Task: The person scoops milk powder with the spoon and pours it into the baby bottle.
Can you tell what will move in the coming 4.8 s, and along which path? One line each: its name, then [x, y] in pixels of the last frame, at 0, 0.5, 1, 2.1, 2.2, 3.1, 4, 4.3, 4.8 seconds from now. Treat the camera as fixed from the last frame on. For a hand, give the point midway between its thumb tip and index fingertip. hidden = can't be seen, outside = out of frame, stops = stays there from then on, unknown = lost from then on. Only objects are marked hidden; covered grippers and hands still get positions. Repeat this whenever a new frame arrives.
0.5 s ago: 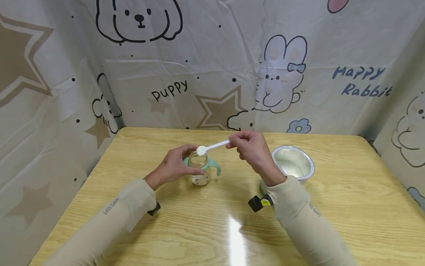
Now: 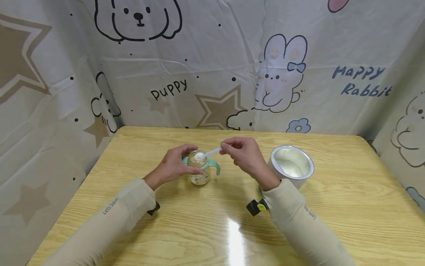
white plastic measuring spoon: [209, 154] [208, 154] [207, 154] [211, 154] [211, 153] [239, 145] [266, 144] [275, 145] [291, 147]
left hand: [201, 159] [201, 159] [201, 160] [202, 160] [202, 159] [211, 150] [228, 153] [234, 154] [245, 157]
right hand: [220, 145] [221, 152] [221, 152] [224, 153] [226, 151] [256, 143] [284, 140] [293, 142] [310, 144]

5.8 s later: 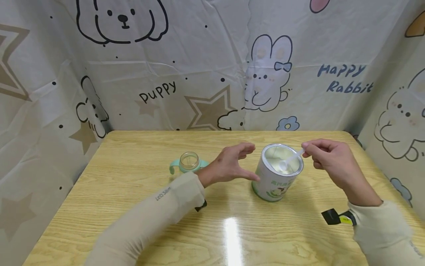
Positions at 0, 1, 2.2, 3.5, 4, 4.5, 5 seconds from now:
white plastic measuring spoon: [292, 157] [289, 162] [276, 160] [275, 162] [277, 161] [281, 158] [281, 156]
left hand: [256, 162] [268, 161] unknown
right hand: [300, 148] [288, 152] [273, 154] [272, 160] [275, 156] [283, 147] [286, 144]

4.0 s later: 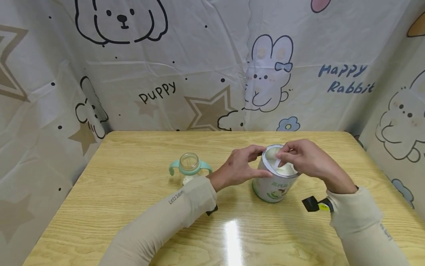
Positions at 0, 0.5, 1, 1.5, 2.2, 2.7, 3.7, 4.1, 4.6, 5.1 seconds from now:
white plastic measuring spoon: [278, 162] [282, 159] [282, 157] [285, 156] [290, 154] [289, 156] [289, 146] [284, 141] [273, 138] [259, 135]
right hand: [276, 157] [284, 148] [286, 145] [293, 142] [300, 139] [301, 140] [299, 134] [295, 128] [285, 125] [271, 122]

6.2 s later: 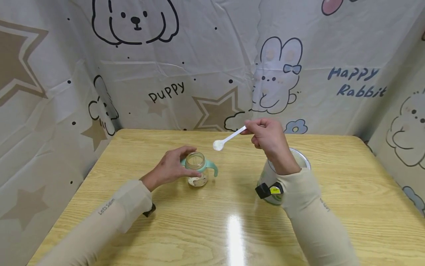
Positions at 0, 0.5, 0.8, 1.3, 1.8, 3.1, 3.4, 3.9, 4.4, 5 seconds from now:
white plastic measuring spoon: [230, 137] [217, 139] [211, 143] [206, 152] [204, 155] [212, 147] [219, 144] [229, 140] [248, 138] [271, 140]
left hand: [199, 161] [199, 161] [199, 161] [199, 161] [199, 161] [199, 158] [200, 154] [208, 149] [222, 149] [239, 151]
right hand: [244, 125] [230, 128] [224, 132] [216, 139] [217, 147] [227, 141] [234, 137] [245, 133] [264, 131] [288, 134]

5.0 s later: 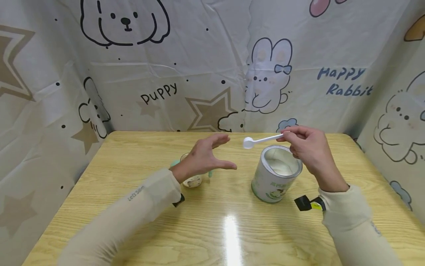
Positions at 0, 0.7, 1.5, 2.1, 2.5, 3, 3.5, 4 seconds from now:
white plastic measuring spoon: [263, 140] [286, 146] [285, 157] [284, 164] [276, 166] [278, 165] [281, 160] [288, 153]
left hand: [232, 151] [249, 158] [266, 163] [271, 163] stops
right hand: [280, 133] [302, 139] [297, 149] [286, 164] [275, 167] [278, 161] [288, 148] [301, 143]

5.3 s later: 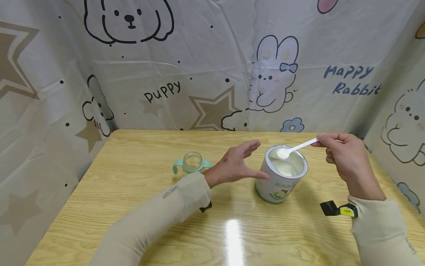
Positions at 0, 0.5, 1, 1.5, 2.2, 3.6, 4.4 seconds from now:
white plastic measuring spoon: [297, 148] [290, 141] [279, 138] [268, 135] [243, 138] [207, 149] [203, 154]
left hand: [262, 158] [251, 154] [241, 151] [226, 148] [208, 147] [195, 160] [195, 160]
right hand: [313, 137] [307, 131] [295, 128] [283, 125] [259, 128] [221, 139] [213, 146]

